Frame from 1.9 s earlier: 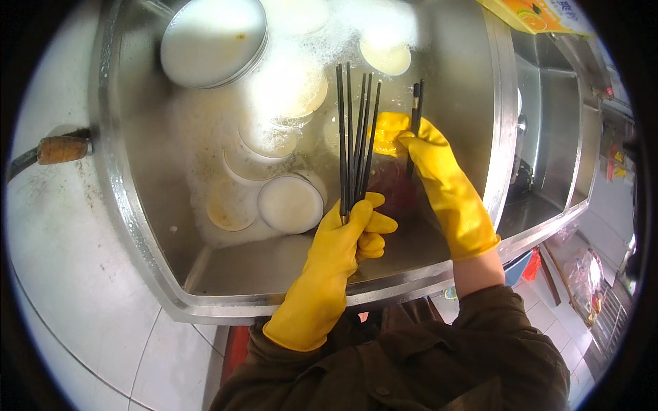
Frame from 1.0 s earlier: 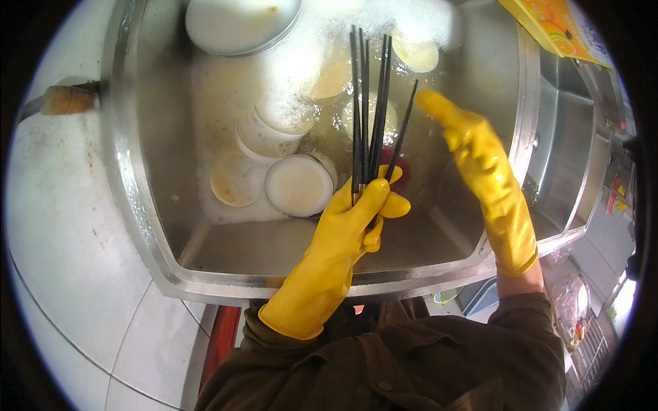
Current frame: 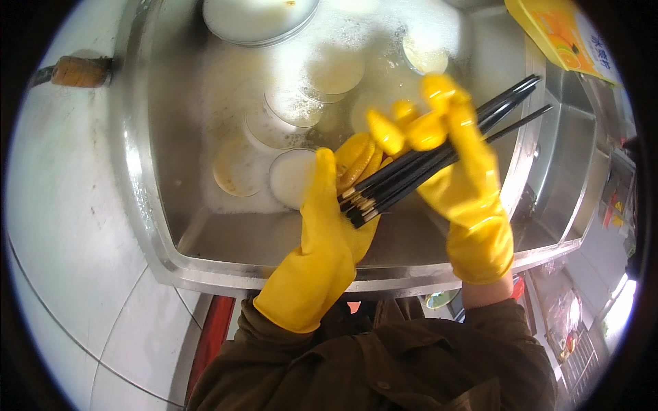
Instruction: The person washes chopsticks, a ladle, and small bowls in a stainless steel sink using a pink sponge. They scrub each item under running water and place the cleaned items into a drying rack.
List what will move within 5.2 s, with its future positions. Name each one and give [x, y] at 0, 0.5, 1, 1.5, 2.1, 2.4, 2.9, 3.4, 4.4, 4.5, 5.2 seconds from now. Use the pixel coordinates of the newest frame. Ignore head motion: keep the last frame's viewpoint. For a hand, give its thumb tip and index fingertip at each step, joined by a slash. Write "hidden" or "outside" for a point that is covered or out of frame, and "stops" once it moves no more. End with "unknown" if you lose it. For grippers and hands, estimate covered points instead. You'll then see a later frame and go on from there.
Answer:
bundle of black chopsticks: [432, 157] [399, 148] [403, 150] [380, 146] [401, 161] [394, 146] [406, 133] [410, 158] [391, 154] [392, 154] [427, 138]
pink sponge cloth: [412, 171] [412, 171] [392, 164] [413, 147] [409, 93] [424, 97] [355, 166] [426, 90] [401, 100] [404, 93] [414, 94]
left hand: [322, 157]/[356, 155] [411, 200]/[420, 213] [409, 206]/[411, 208] [394, 196]/[395, 189] [409, 205]/[404, 216] [404, 195]/[405, 205] [403, 196]/[398, 204] [411, 213]/[405, 225] [407, 200]/[405, 217] [406, 200]/[405, 218] [402, 188]/[395, 180]
right hand: [460, 113]/[424, 87] [403, 128]/[397, 133] [410, 149]/[419, 149] [411, 158]/[410, 146] [403, 91]/[422, 76] [423, 106]/[437, 100] [366, 181]/[371, 162] [431, 94]/[443, 99] [389, 96]/[403, 79] [393, 89]/[406, 75] [422, 114]/[388, 100]

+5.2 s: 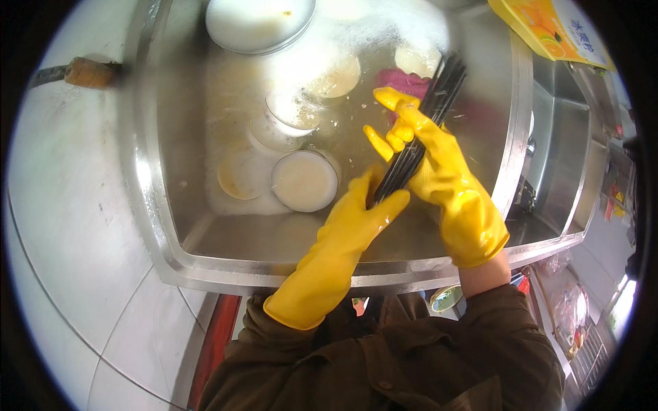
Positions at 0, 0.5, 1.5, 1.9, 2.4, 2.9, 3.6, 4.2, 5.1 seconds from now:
bundle of black chopsticks: [419, 134] [358, 162] [359, 163] [351, 161] [371, 163] [358, 167] [363, 166] [380, 161] [552, 200]
pink sponge cloth: [403, 84] [403, 84] [403, 84] [403, 84] [402, 102] [376, 135] [406, 109] [395, 95] [451, 94]
left hand: [398, 182]/[392, 177] [377, 183]/[386, 186] [382, 179]/[389, 187] [364, 171]/[379, 177] [389, 187]/[401, 196] [375, 185]/[380, 185] [382, 184]/[389, 192] [388, 195]/[392, 208] [406, 216]/[407, 181]
right hand: [413, 110]/[382, 100] [378, 139]/[352, 110] [431, 170]/[420, 165] [376, 165]/[369, 162] [393, 114]/[386, 86] [375, 169]/[371, 153] [397, 106]/[405, 110] [379, 94]/[385, 93] [572, 183]/[568, 170]

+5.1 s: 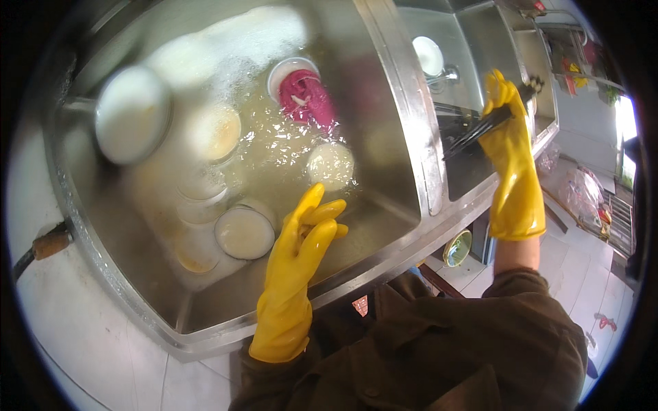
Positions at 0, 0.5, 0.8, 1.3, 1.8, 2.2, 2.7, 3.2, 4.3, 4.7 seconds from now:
bundle of black chopsticks: [493, 120] [450, 123] hidden hidden hidden hidden hidden hidden hidden hidden
pink sponge cloth: [306, 98] [306, 98] [283, 86] [300, 128] [293, 146] [279, 178] [246, 170] [266, 170] [242, 221] [293, 167]
small white bowl with black markings: [331, 165] [331, 165] [330, 175] [328, 193] [285, 208] [278, 200] [274, 207] [259, 210] [256, 212] [275, 205]
left hand: [330, 227]/[319, 192] [336, 219]/[330, 188] [349, 164]/[351, 157] [329, 206]/[324, 194] [309, 211]/[298, 210] [301, 213]/[292, 212] [293, 221]/[277, 194] [272, 217]/[251, 200] [299, 215]/[253, 195] [258, 206]/[263, 180]
right hand: [507, 91]/[496, 79] [454, 73]/[466, 67] [281, 86]/[294, 45] [315, 143]/[320, 135] [293, 160]/[300, 152] [284, 196]/[262, 178] [227, 160]/[231, 174] [263, 175]/[262, 169] [245, 202]/[250, 193] [248, 159]/[248, 159]

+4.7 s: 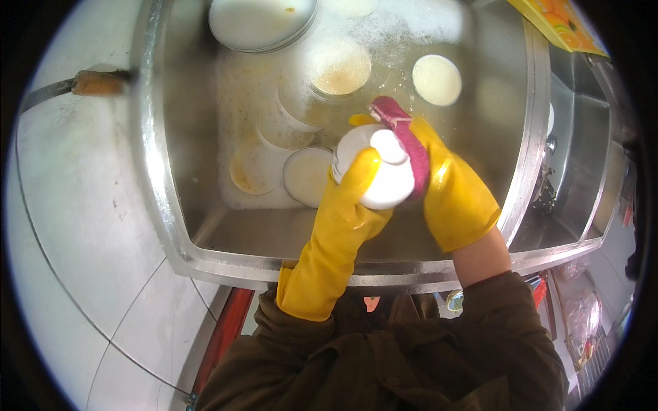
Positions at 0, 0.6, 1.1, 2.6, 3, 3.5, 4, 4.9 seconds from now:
pink sponge cloth: [406, 142] [399, 131] [400, 143] [390, 138] [391, 133] [380, 128] [366, 171] [396, 175]
small white bowl with black markings: [374, 166] [363, 154] [401, 180] [381, 129] [379, 122] [365, 141] [390, 131] [511, 158]
small white bowl with black markings: [437, 80] [437, 80] [437, 80] [437, 80] [437, 80] [437, 80] [437, 80] [413, 72]
left hand: [366, 158]/[375, 137] [386, 178]/[380, 176] [407, 202]/[403, 185] [368, 127]/[364, 103] [370, 119]/[366, 97] [363, 131]/[358, 108] [401, 131]/[398, 108] [417, 80]/[414, 75]
right hand: [367, 110]/[360, 111] [398, 146]/[393, 139] [369, 149]/[359, 117] [376, 124]/[373, 114] [382, 118]/[382, 110] [378, 123]/[374, 112] [364, 134]/[360, 129] [519, 158]/[521, 157]

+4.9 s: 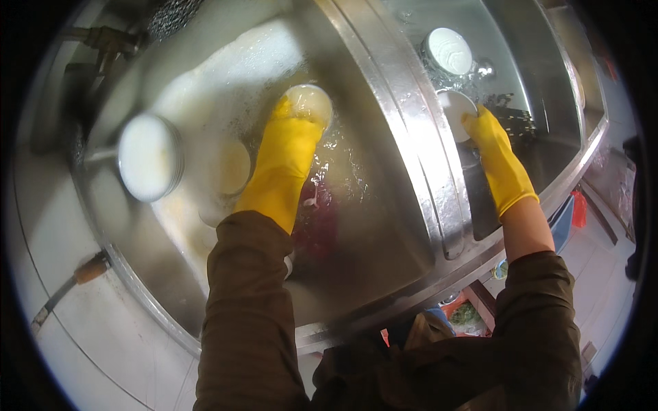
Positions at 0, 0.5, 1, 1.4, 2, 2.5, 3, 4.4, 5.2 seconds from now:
pink sponge cloth: [317, 218] [317, 218] [317, 218] [317, 218] [307, 188] [201, 332] [242, 288] [216, 273] [284, 226]
small white bowl with black markings: [308, 107] [307, 141] [298, 177] [291, 206] [281, 249] [271, 253] [259, 259] [262, 249] [273, 223]
left hand: [315, 112]/[313, 107] [309, 143]/[307, 136] [308, 188]/[306, 172] [313, 191]/[313, 185] [294, 243]/[285, 232] [296, 258]/[274, 246] [255, 263]/[245, 237] [240, 260]/[236, 230] [301, 240]/[297, 233]
right hand: [461, 111]/[466, 106] [402, 125]/[406, 66] [317, 177]/[322, 150] [326, 158]/[340, 151] [312, 173]/[324, 152] [246, 292]/[238, 272] [252, 219]/[254, 214] [228, 227]/[237, 208] [291, 201]/[290, 192]

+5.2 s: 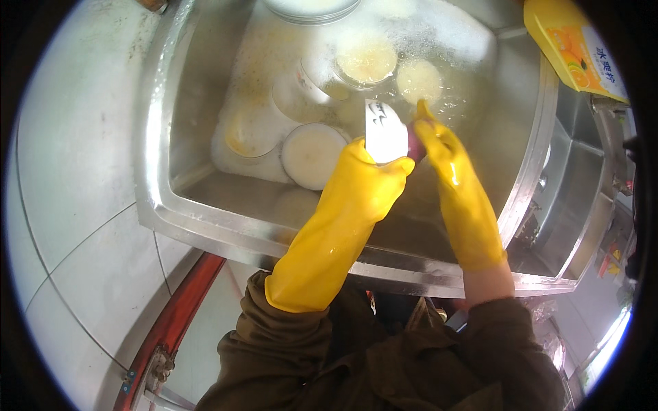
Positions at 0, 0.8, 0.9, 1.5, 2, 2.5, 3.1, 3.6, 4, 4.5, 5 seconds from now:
pink sponge cloth: [414, 142] [418, 122] [416, 120] [387, 134] [395, 134] [388, 146] [382, 121] [384, 147] [384, 168] [384, 168] [375, 158]
small white bowl with black markings: [386, 132] [397, 156] [391, 150] [397, 132] [400, 120] [389, 130] [377, 137] [455, 151] [537, 181] hidden hidden
small white bowl with black markings: [418, 81] [418, 81] [418, 81] [418, 81] [418, 81] [418, 81] [418, 81] [418, 81] [418, 81] [443, 108] [381, 143]
left hand: [406, 164]/[404, 157] [390, 155]/[389, 144] [383, 150]/[381, 138] [360, 136]/[359, 126] [386, 119]/[387, 98] [383, 125]/[381, 102] [380, 123]/[383, 103] [447, 152]/[470, 105] [415, 137]/[425, 113] [424, 124]/[423, 108] [383, 154]/[360, 121]
right hand: [418, 131]/[406, 125] [419, 102]/[410, 102] [420, 103]/[414, 105] [385, 132]/[383, 113] [395, 120]/[393, 118] [396, 123]/[392, 121] [385, 123]/[383, 105] [464, 136]/[482, 103] [549, 187]/[548, 187] [534, 162]/[549, 162] [376, 133]/[410, 124]

